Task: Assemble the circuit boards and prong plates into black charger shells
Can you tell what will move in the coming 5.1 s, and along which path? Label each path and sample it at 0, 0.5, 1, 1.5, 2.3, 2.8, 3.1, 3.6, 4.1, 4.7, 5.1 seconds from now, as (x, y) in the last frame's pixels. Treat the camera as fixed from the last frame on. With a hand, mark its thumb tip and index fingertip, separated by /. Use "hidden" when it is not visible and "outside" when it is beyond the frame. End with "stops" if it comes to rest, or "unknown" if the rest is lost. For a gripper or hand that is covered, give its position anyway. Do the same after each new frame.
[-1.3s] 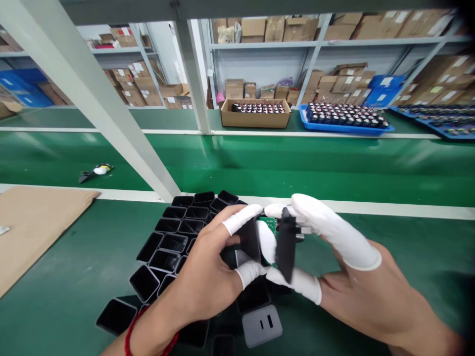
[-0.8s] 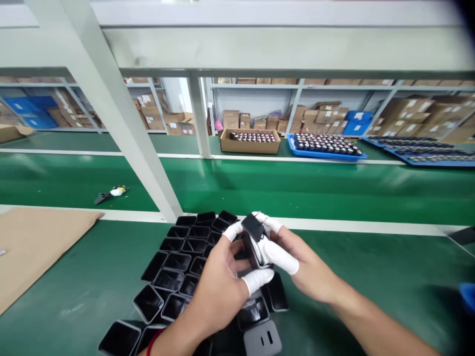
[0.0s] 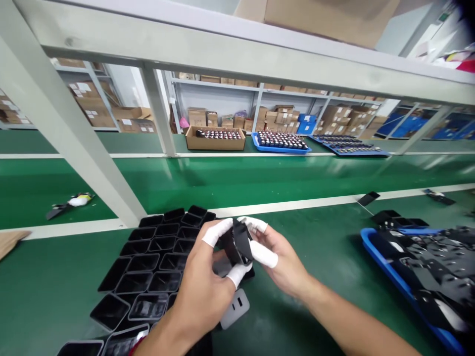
dark charger shell: (231, 247) (244, 242) (237, 245) (241, 251) (253, 261) (275, 253) (279, 257) (297, 252) (275, 259) (217, 263) (228, 269)
green circuit board with prong plate: (243, 242) (256, 234) (247, 239) (249, 244) (258, 247) (289, 241) (287, 246) (307, 242) (273, 243) (220, 265) (230, 268)
left hand: (248, 261)/(238, 227) (247, 262)/(246, 228) (249, 261)/(246, 228) (253, 265)/(248, 234) (269, 280)/(263, 246) (260, 281)/(260, 259) (258, 275)/(259, 263) (255, 276)/(259, 270) (256, 275)/(261, 267) (258, 291)/(261, 250) (262, 296)/(275, 271)
right hand: (251, 247)/(245, 224) (261, 260)/(252, 260) (253, 258)/(256, 251) (272, 269)/(262, 257) (291, 250)/(282, 244) (303, 261)/(306, 241) (318, 266)/(312, 252) (321, 254)/(324, 241) (307, 261)/(299, 249) (266, 294)/(273, 253) (265, 274)/(255, 246)

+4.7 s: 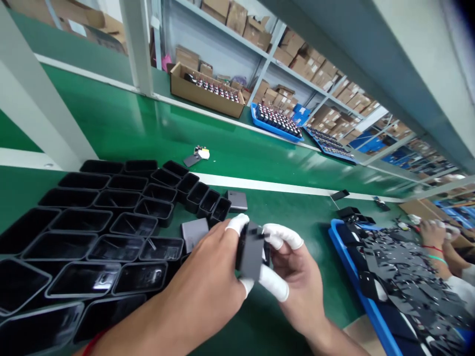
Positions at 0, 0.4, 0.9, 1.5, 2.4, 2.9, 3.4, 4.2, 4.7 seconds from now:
dark charger shell: hidden hidden hidden (292, 191) (277, 166) (294, 165) stops
green circuit board with prong plate: hidden hidden hidden (285, 177) (281, 162) (298, 161) stops
gray-sided charger shell: (237, 201) (237, 201) (237, 201) (237, 201) (237, 201) (237, 201) (237, 201) (242, 207) (245, 215)
gray-sided charger shell: (195, 233) (195, 233) (195, 233) (195, 233) (195, 233) (195, 233) (195, 233) (195, 233) (200, 223)
left hand: (239, 268)/(249, 225) (248, 276)/(272, 251) (249, 260)/(240, 224) (215, 296)/(219, 279) unknown
right hand: (253, 274)/(271, 231) (262, 254)/(253, 219) (269, 253)/(263, 218) (277, 213)/(260, 208) (276, 171)/(284, 164) (267, 211)/(266, 202) (257, 218)/(260, 198) (236, 206)/(232, 193) (245, 200)/(236, 203)

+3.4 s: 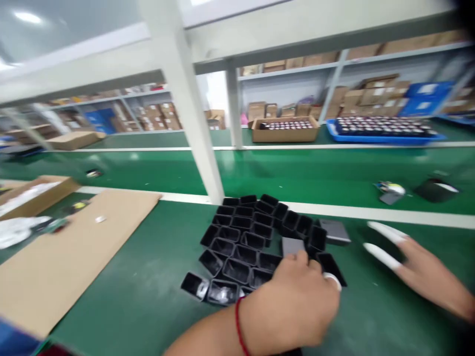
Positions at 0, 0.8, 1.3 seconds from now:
gray-sided charger shell: (335, 231) (340, 236) (347, 246)
left hand: (322, 314)/(316, 300) (295, 288)/(304, 291) (301, 257)/(293, 248)
right hand: (370, 253)/(368, 226) (334, 232)/(327, 218) (345, 227)/(333, 230)

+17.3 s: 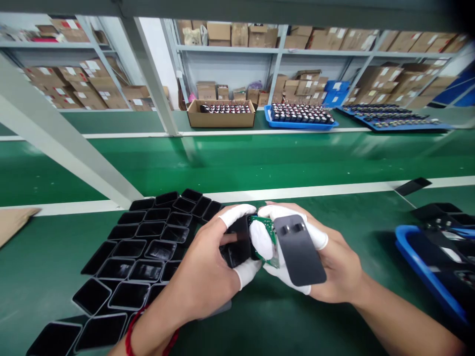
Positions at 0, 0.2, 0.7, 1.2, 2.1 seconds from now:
green circuit board with prong plate: (277, 244) (275, 249) (275, 243) (274, 245) (253, 228)
left hand: (261, 256)/(259, 211) (258, 255)/(259, 212) (259, 253)/(259, 209) (256, 256)/(263, 212) (270, 251)/(245, 211)
right hand: (273, 276)/(273, 228) (271, 272)/(269, 228) (269, 269)/(266, 225) (270, 267)/(266, 225) (267, 234)/(243, 205)

